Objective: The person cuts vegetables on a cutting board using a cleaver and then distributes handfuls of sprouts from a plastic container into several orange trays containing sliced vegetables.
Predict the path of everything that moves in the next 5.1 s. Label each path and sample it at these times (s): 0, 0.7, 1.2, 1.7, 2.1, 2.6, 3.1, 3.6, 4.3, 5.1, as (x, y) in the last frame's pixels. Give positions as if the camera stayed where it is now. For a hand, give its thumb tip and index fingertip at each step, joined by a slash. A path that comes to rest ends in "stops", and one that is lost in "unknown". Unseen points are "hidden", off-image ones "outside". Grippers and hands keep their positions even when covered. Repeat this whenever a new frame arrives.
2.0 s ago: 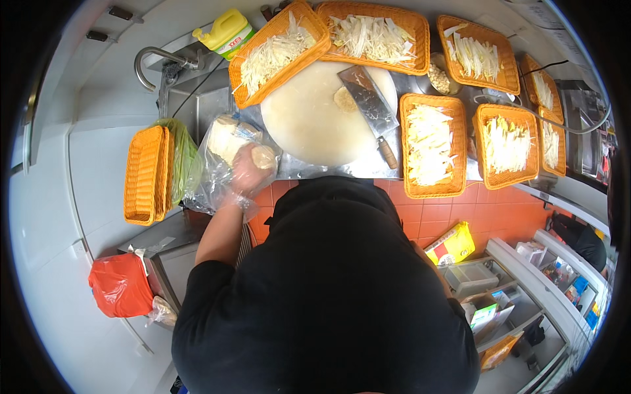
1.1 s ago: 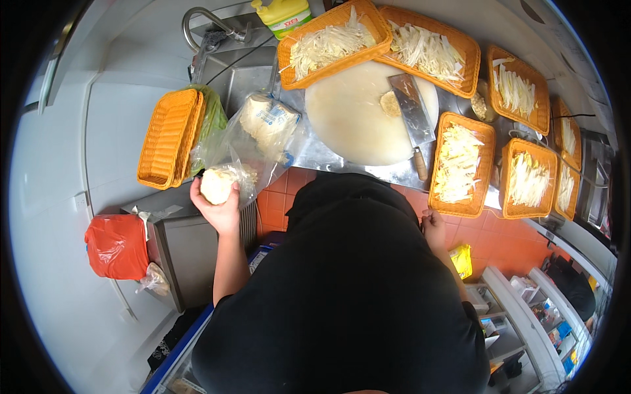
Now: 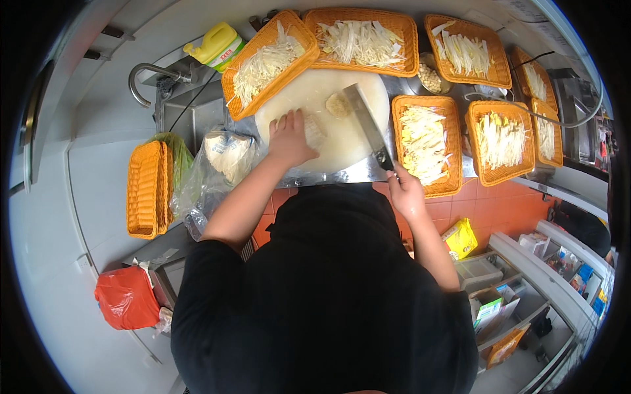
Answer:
steel cleaver with wooden handle: (367, 122) (334, 140) (331, 138) (332, 135) (334, 137) (334, 137) (330, 140) (324, 132) (338, 120) (347, 135)
clear plastic bag of enoki mushrooms: (219, 172) (219, 172) (203, 164) (212, 159) (242, 182) (254, 174) (243, 163) (239, 157) stops
round enoki root slice: hidden hidden hidden hidden hidden hidden hidden hidden (341, 102) (364, 102)
left hand: (315, 147)/(300, 112) (317, 145)/(303, 123) (227, 143)/(196, 143) (212, 163)/(210, 167) (287, 207)/(287, 207) (288, 192)/(262, 164) (266, 182)/(250, 159) (316, 147)/(298, 121) (312, 153)/(309, 121) (311, 155)/(305, 116)
right hand: (388, 173)/(389, 161) (368, 180)/(369, 167) (369, 179)/(369, 167) (371, 177)/(371, 166) (372, 177)/(372, 166) (369, 175)/(371, 164) (365, 182)/(368, 173) (363, 173)/(361, 170) (366, 152)/(364, 151) (356, 163)/(354, 171)

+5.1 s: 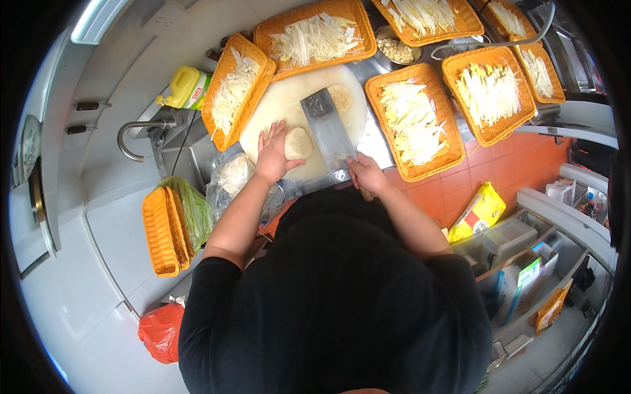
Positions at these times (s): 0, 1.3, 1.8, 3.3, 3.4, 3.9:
steel cleaver with wooden handle: (329, 134) (308, 132) (309, 131) (306, 126) (309, 137) (293, 137)
left hand: (302, 162)/(284, 127) (299, 148)/(280, 116) stops
right hand: (347, 158)/(348, 167) (327, 157)/(327, 163) (333, 155)/(332, 161) (324, 151)/(327, 159) (328, 160)/(332, 169) (310, 164)/(311, 165)

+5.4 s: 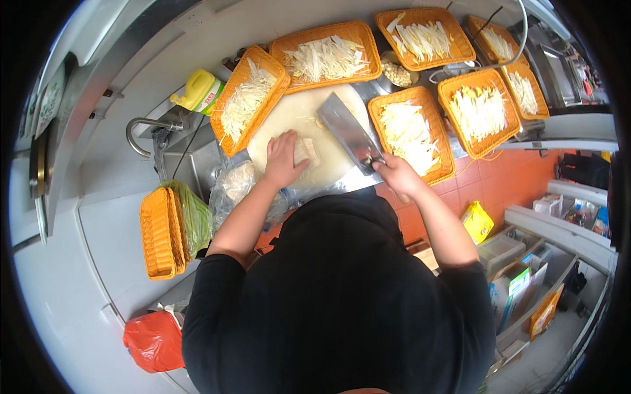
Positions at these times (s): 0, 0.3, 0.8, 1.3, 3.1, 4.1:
steel cleaver with wooden handle: (348, 131) (355, 157) (350, 156) (327, 153) (315, 164) (312, 168)
bunch of enoki mushrooms: (298, 153) (293, 154) (289, 144) (285, 151) stops
left hand: (307, 164)/(292, 132) (314, 175)/(299, 144) (288, 167)/(296, 143) (302, 170)/(296, 155) (293, 173)/(295, 166) (296, 178)/(294, 165)
right hand: (374, 165)/(372, 167) (390, 188)/(382, 174) (384, 181)/(382, 173) (365, 182)/(363, 174) (356, 182)/(357, 179) (355, 184)/(356, 181)

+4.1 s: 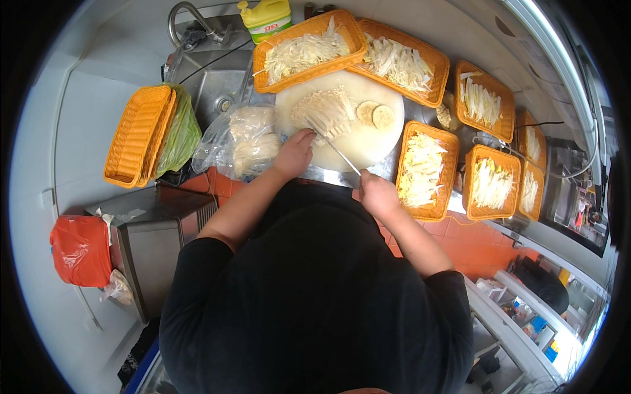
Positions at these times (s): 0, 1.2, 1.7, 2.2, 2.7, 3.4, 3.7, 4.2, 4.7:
steel cleaver with wooden handle: (334, 148) (335, 149) (330, 147) (332, 154) (362, 171) (379, 121) (377, 130) stops
bunch of enoki mushrooms: (319, 115) (320, 115) (320, 117) (320, 118) (321, 116) (328, 116) (328, 125) stops
handful of cut enoki mushrooms: hidden hidden hidden hidden hidden (317, 112) (323, 92) (333, 97) (335, 87)
left hand: (311, 149)/(316, 136) (306, 154)/(313, 139) (303, 155)/(312, 140) (305, 156)/(313, 140) (303, 141)/(314, 120) (313, 124)/(335, 107) (326, 108)/(328, 83) (343, 90)/(340, 75) (343, 64)/(342, 59)
right hand: (365, 184)/(366, 182) (371, 193)/(373, 190) (369, 189)/(370, 185) (366, 186)/(364, 183) (388, 203)/(387, 196) (368, 165)/(372, 143) (366, 171)/(373, 147) (389, 166)/(398, 152) (401, 185)/(405, 174)

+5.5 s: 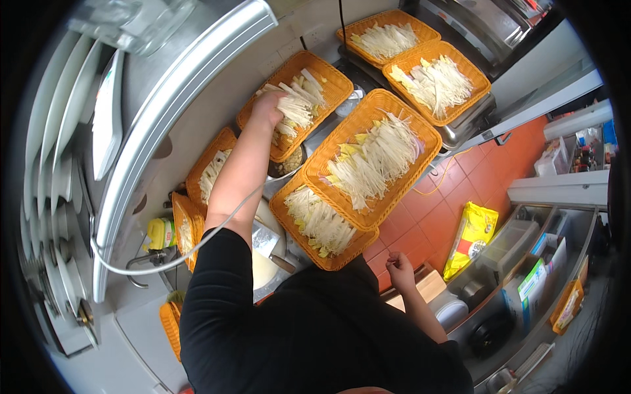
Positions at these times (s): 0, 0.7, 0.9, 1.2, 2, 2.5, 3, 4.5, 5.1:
handful of cut enoki mushrooms: (286, 108) (266, 126) (261, 118) (267, 100) (257, 122) (282, 112) (285, 112) (247, 119) (218, 131)
left hand: (283, 89)/(286, 91) (267, 114)/(268, 115) (263, 105)/(264, 104) (271, 90)/(273, 90) (259, 108)/(263, 109) (287, 96)/(289, 94) (288, 106)/(293, 93) (248, 104)/(249, 105) (217, 114)/(221, 109)
right hand: (387, 263)/(389, 256) (375, 261)/(377, 255) (378, 260)/(380, 254) (379, 263)/(381, 258) (378, 265)/(380, 261) (379, 267)/(382, 262) (377, 269)/(379, 264) (376, 260)/(378, 256) (377, 251)/(378, 246)

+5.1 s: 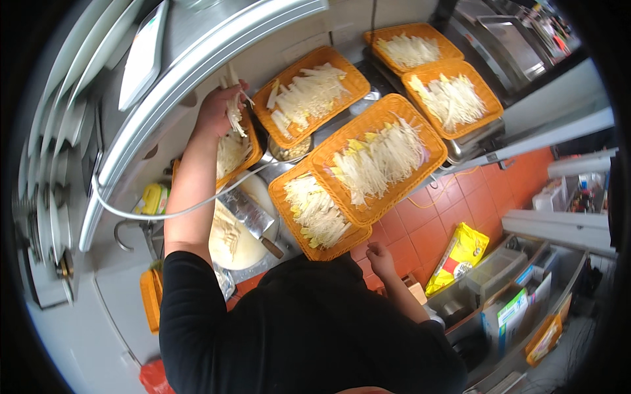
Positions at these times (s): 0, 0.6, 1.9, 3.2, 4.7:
handful of cut enoki mushrooms: (235, 105) (198, 263) (160, 304) (131, 274) (256, 118)
orange woven tray: (151, 298) (151, 298) (151, 298) (135, 282) (253, 120)
left hand: (237, 88)/(242, 85) (190, 253)/(192, 249) (151, 303)/(154, 297) (144, 316)/(144, 309) (178, 322)/(179, 324)
right hand: (367, 252)/(368, 246) (333, 237)/(331, 235) (265, 279)/(264, 276) (224, 286)/(227, 281) (278, 151)/(279, 165)

